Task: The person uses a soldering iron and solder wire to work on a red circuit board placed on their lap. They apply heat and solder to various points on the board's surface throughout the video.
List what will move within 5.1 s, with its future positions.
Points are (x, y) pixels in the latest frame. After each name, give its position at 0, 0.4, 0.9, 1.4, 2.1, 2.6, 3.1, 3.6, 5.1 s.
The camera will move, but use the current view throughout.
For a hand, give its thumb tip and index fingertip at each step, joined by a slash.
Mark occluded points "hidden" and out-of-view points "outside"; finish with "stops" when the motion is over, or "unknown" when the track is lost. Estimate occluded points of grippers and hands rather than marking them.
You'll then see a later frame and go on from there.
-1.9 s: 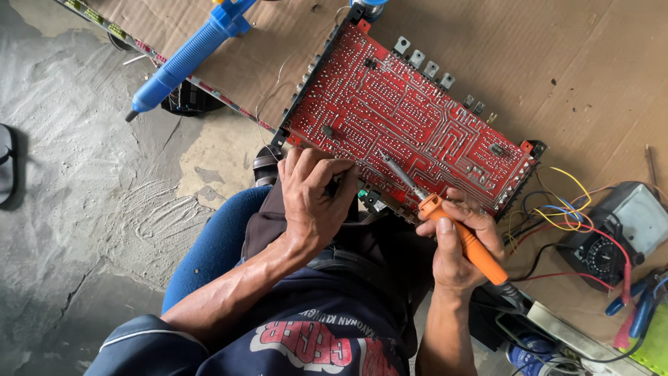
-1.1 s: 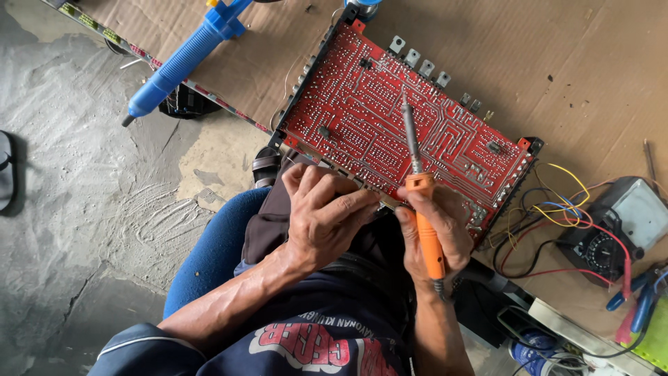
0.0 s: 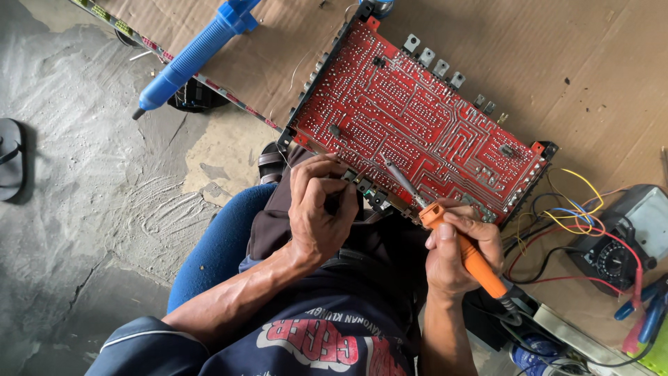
orange soldering iron: (440, 222) (439, 220) (431, 219) (431, 219) (446, 222) (442, 226) (448, 224) (456, 223) (474, 230)
strand of solder wire: (271, 136) (271, 134) (271, 135) (271, 135) (272, 135) (273, 137) (273, 138) (318, 172) (334, 169)
left hand: (352, 184)/(344, 187) (347, 176)/(340, 181) (343, 176)/(336, 180) (344, 176)/(337, 182) (347, 184)/(340, 188) (349, 183)/(341, 186) (349, 185)/(340, 190) (380, 224)/(381, 221) (420, 247)/(421, 238)
right hand: (443, 223)/(447, 220) (438, 220)/(448, 214) (431, 222)/(439, 216) (430, 220)/(437, 215) (449, 222)/(456, 215) (447, 228)/(451, 221) (459, 231)/(463, 221) (429, 242)/(445, 228) (445, 238)/(466, 233)

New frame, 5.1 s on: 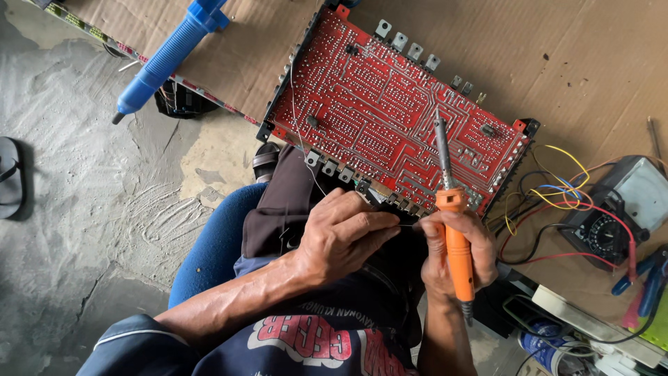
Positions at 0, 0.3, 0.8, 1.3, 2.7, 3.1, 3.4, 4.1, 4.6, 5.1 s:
orange soldering iron: (453, 210) (470, 209) (457, 218) (455, 216) (460, 217) (460, 214) (457, 215) (455, 214) (454, 213) (461, 215)
strand of solder wire: (306, 157) (297, 149) (294, 145) stops
left hand: (397, 229)/(398, 220) (371, 190)/(365, 188) (372, 164)/(367, 168) (372, 162)/(366, 165) (369, 162)/(363, 165) (369, 165)/(364, 166) (375, 165)/(370, 167) stops
right hand: (425, 220)/(446, 213) (470, 227)/(479, 208) (460, 225)/(467, 215) (456, 225)/(463, 217) (465, 227)/(469, 216) (465, 224)/(476, 212) (453, 224)/(465, 214) (451, 220)/(460, 211) (451, 218)/(461, 210) (464, 221)/(472, 213)

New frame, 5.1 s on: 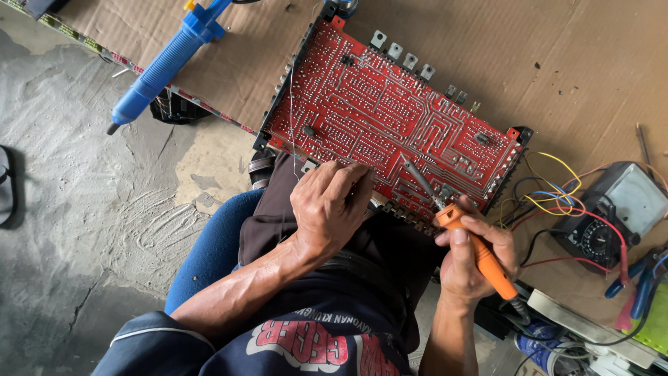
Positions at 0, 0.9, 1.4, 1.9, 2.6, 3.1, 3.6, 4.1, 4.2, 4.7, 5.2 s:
orange soldering iron: (456, 222) (442, 224) (505, 216) (494, 222) (477, 223) (476, 224) (472, 223) (471, 222) (471, 222) (472, 223) (482, 224)
strand of solder wire: (293, 153) (317, 157) (293, 144) (316, 159) (295, 142) (293, 139) (291, 137) stops
left hand: (371, 171)/(365, 174) (406, 236)/(407, 226) (381, 183)/(380, 176) (416, 215)/(417, 211) (395, 165)/(388, 169) (391, 165)/(381, 170) (390, 164)/(379, 168) (391, 161)/(380, 167) (391, 161)/(381, 166) (387, 163)/(379, 164) (384, 164)/(377, 166)
right hand: (459, 228)/(467, 220) (423, 234)/(434, 232) (474, 220)/(494, 214) (456, 230)/(483, 220) (482, 235)/(491, 221) (474, 235)/(484, 223) (469, 232)/(475, 223) (469, 230)/(475, 223) (466, 230)/(472, 223) (469, 230)/(474, 222) (484, 230)/(490, 220)

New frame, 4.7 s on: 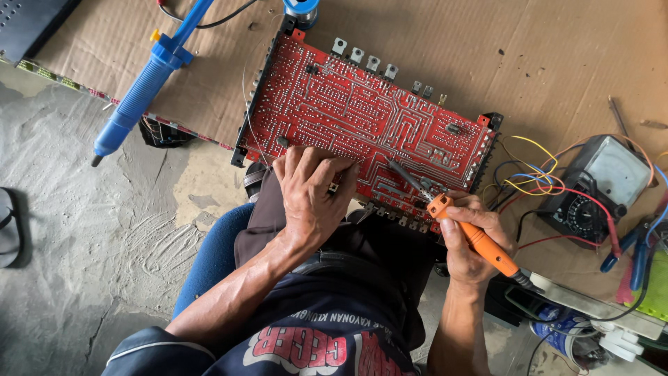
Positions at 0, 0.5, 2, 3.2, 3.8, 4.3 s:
orange soldering iron: (450, 214) (461, 213) (451, 201) stops
strand of solder wire: (260, 151) (258, 153) (276, 180) (284, 176) stops
left hand: (357, 164)/(350, 167) (354, 165)/(348, 168) (358, 228)/(354, 227) (376, 232)/(371, 232) (373, 237)/(369, 235) (368, 240)/(363, 238)
right hand: (447, 221)/(452, 213) (463, 219)/(469, 209) (437, 213)/(452, 198) stops

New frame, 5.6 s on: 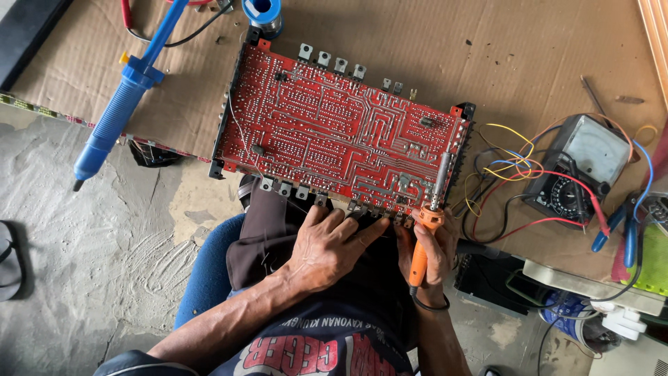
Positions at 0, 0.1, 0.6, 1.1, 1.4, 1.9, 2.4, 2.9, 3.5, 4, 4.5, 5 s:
orange soldering iron: (430, 219) (430, 220) (387, 236) (344, 217) (386, 202) (495, 231) (495, 240) (473, 247) (499, 236) (501, 233) (460, 248) (456, 241)
strand of solder wire: (259, 172) (259, 173) (246, 177) (177, 168) (211, 165) (214, 158) (231, 148) (225, 147) (216, 143) stops
left hand: (361, 238)/(386, 221) (362, 238)/(385, 222) (356, 244)/(362, 216) (299, 231)/(308, 221) (337, 218)/(341, 212) (324, 185)/(324, 180) (337, 182)/(338, 184) (337, 182)/(335, 183) stops
right hand: (398, 226)/(416, 220) (396, 226)/(416, 220) (369, 257)/(378, 250) (329, 237)/(331, 228) (372, 222)/(382, 213) (480, 243)/(503, 241) (477, 247)/(511, 246) (470, 250)/(486, 257) (512, 244)/(513, 238) (512, 247)/(513, 231) (456, 251)/(472, 253) (452, 245)/(468, 242)

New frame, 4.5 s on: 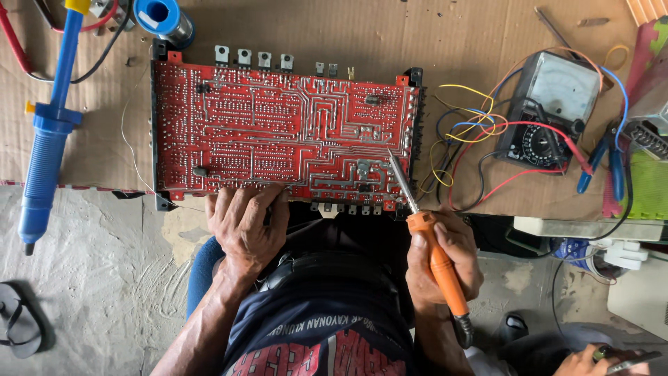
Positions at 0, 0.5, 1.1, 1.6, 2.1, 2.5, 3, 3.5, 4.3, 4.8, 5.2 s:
orange soldering iron: (425, 231) (420, 225) (418, 226) (417, 226) (415, 224) (413, 225) (419, 232) (440, 217) (447, 221) (433, 224) (429, 224)
strand of solder wire: (142, 179) (140, 180) (140, 182) (139, 183) (139, 183) (140, 182) (139, 183) (140, 183) (155, 190) stops
left hand: (282, 190)/(281, 188) (282, 190)/(281, 188) (280, 191)/(281, 188) (281, 191)/(280, 189) (281, 190)/(280, 188) (281, 192)/(279, 188) (281, 191)/(280, 189) (280, 191)/(280, 188) (300, 194)/(302, 188) (304, 189)/(302, 187) (304, 189)/(303, 184)
right hand: (422, 236)/(438, 235) (417, 230)/(431, 224) (415, 231)/(430, 227) (414, 230)/(430, 227) (412, 230)/(428, 225) (410, 230)/(425, 227) (417, 238)/(430, 235) (434, 227)/(451, 221) (450, 227)/(462, 223) (435, 230)/(451, 228) (433, 229)/(446, 228)

